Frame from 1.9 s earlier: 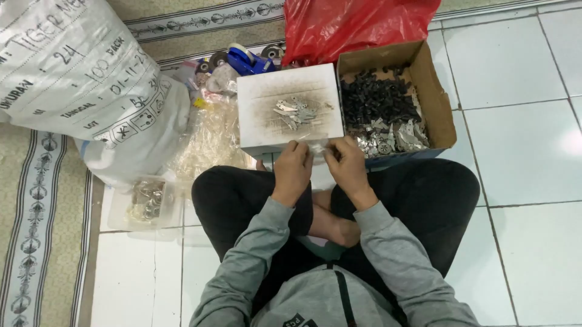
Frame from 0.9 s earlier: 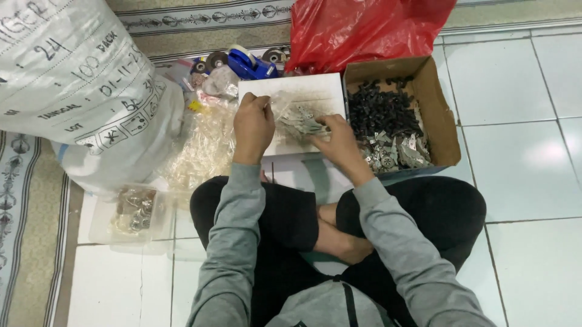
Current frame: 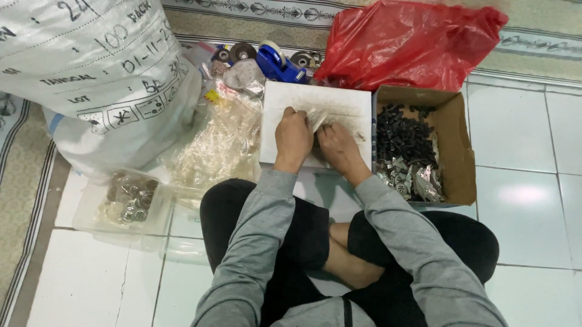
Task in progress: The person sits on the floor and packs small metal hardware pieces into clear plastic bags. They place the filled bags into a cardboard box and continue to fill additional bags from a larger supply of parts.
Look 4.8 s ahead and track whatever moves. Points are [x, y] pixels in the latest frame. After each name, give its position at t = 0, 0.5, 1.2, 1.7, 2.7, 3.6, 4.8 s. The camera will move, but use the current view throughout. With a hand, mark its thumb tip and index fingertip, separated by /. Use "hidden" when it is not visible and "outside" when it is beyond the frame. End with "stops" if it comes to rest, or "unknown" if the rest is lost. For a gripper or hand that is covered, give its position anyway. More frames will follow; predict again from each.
small clear plastic bag: [316, 118] [311, 107] [325, 119] [322, 108] [312, 112] [320, 114] [323, 125]
bunch of flat silver metal pieces: [317, 137] [323, 128] [327, 120] [325, 124] [321, 132] [334, 130] [328, 140]
left hand: [304, 121]/[304, 117] [300, 116]/[299, 108] [320, 120]/[318, 109] [312, 109]/[315, 100] [302, 107]/[302, 107] [308, 110]/[308, 108] [316, 111]/[318, 109]
right hand: [323, 137]/[319, 132] [334, 124]/[328, 121] [338, 115]/[332, 114] [331, 102]/[337, 87] [333, 141]/[334, 139] [344, 123]/[343, 125] [324, 133]/[325, 135]

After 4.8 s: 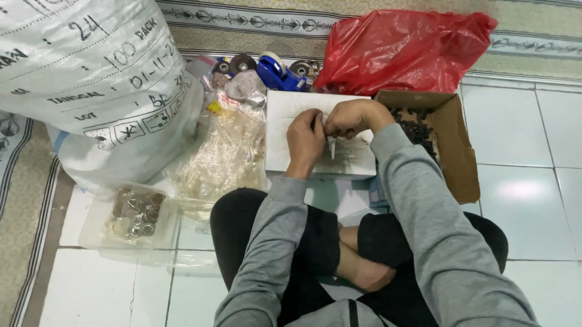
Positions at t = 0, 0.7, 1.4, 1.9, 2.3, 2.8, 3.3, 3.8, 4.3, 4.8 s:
small clear plastic bag: [326, 127] [318, 115] [316, 111] [317, 108] [320, 111] [319, 111] [320, 111] [321, 112] [320, 113] [324, 117]
bunch of flat silver metal pieces: [331, 142] [332, 134] [329, 133] [330, 136] [328, 135] [328, 132] [330, 133] [328, 133] [340, 125] [323, 110]
left hand: [319, 114]/[320, 112] [309, 106]/[313, 105] [305, 109]/[306, 110] [307, 105]/[307, 107] [309, 108]/[312, 110] [308, 108]/[311, 109] [309, 110]/[311, 111] [309, 110]/[312, 111] [310, 109]/[312, 111] [315, 105]/[317, 106]
right hand: [327, 135]/[328, 137] [328, 105]/[322, 103] [327, 100]/[328, 91] [335, 145]/[334, 136] [334, 146]/[337, 140] [328, 141]/[329, 131] [332, 142]/[332, 134] [332, 141]/[333, 134] [338, 126]/[337, 120] [321, 105]/[322, 108]

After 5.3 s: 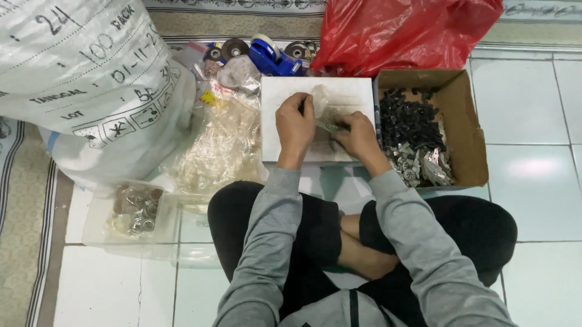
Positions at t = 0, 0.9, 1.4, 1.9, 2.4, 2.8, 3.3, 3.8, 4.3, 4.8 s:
small clear plastic bag: [321, 100] [321, 101] [321, 101] [319, 101] [309, 95] [309, 96] [311, 96] [313, 97] [318, 105] [325, 114]
bunch of flat silver metal pieces: [331, 126] [328, 128] [328, 127] [336, 114] [339, 105] [336, 136] [320, 122] [329, 95] [316, 94] hidden
left hand: [307, 97]/[309, 97] [308, 98]/[311, 99] [307, 99]/[312, 100] [306, 97]/[309, 98] [295, 95]/[300, 95] [295, 96]/[300, 97] [297, 95]/[302, 96] [301, 92]/[304, 92] [306, 96]/[311, 96] [320, 111]/[316, 106]
right hand: [335, 132]/[335, 121] [336, 133]/[338, 129] [337, 135]/[339, 127] [337, 117]/[338, 110] [344, 110]/[344, 97] [339, 140]/[343, 135] [321, 128]/[322, 118] [335, 95]/[338, 91] [324, 99]/[318, 93] [333, 111]/[333, 103]

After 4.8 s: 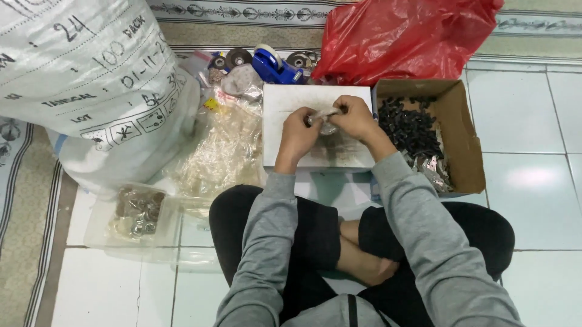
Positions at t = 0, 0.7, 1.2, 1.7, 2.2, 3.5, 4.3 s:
small clear plastic bag: [325, 122] [333, 124] [330, 126] [336, 136] [335, 138] stops
left hand: [320, 119]/[316, 113] [323, 118]/[328, 116] [322, 126]/[316, 110] [322, 129]/[315, 106] [326, 141]/[321, 116] [324, 118]/[315, 98] [348, 148]/[345, 113]
right hand: [333, 118]/[333, 111] [341, 113]/[340, 119] [338, 148]/[335, 139] [349, 167]/[350, 162] [348, 174]/[344, 172] [349, 170]/[348, 163] [354, 163]/[340, 150]

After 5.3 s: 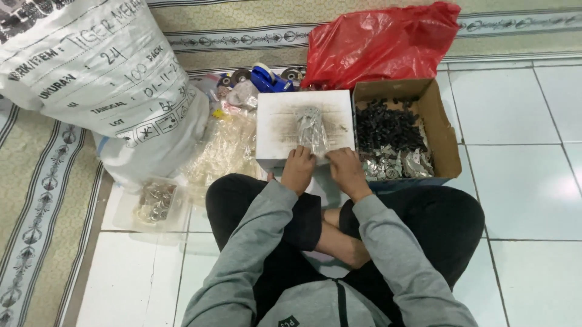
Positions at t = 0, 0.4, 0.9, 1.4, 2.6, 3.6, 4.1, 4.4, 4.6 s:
strip of clear tape: hidden hidden hidden hidden hidden [294, 91] [299, 89] [330, 100] [313, 115]
left hand: [309, 164]/[311, 159] [307, 152]/[306, 155] [307, 162]/[309, 156] [304, 133]/[302, 136] [320, 138]/[317, 126] [323, 149]/[322, 132] [324, 153]/[322, 135] [327, 155]/[322, 131] [330, 157]/[323, 133]
right hand: [332, 161]/[325, 157] [328, 146]/[329, 150] [328, 153]/[325, 152] [323, 129]/[326, 128] [283, 80]/[286, 79] [296, 92]/[297, 89] [299, 91]/[299, 86] [322, 101]/[324, 98] [314, 119]/[316, 111]

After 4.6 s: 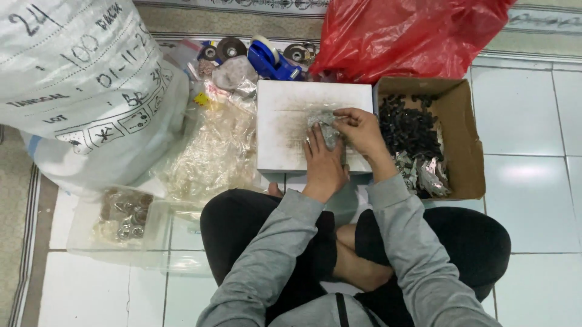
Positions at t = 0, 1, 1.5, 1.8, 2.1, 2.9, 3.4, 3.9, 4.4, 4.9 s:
small clear plastic bag: [324, 129] [324, 131] [333, 133] [339, 143] [338, 149] [337, 141] [272, 147] [130, 226] [122, 246] [165, 219]
left hand: [347, 169]/[340, 139] [346, 167]/[333, 136] [329, 144]/[328, 133] [319, 132]/[324, 135] [328, 129]/[324, 125] [334, 142]/[328, 133] [266, 149]/[258, 139] [139, 224]/[138, 218] [150, 239]/[128, 233] [288, 193]/[276, 171]
right hand: [332, 123]/[334, 111] [326, 124]/[349, 132] [358, 129]/[355, 130] [360, 127]/[357, 123] [340, 134]/[344, 135] [350, 133]/[350, 129] [288, 127]/[284, 117] [144, 195]/[139, 188] [186, 190]/[183, 174] [365, 179]/[365, 169]

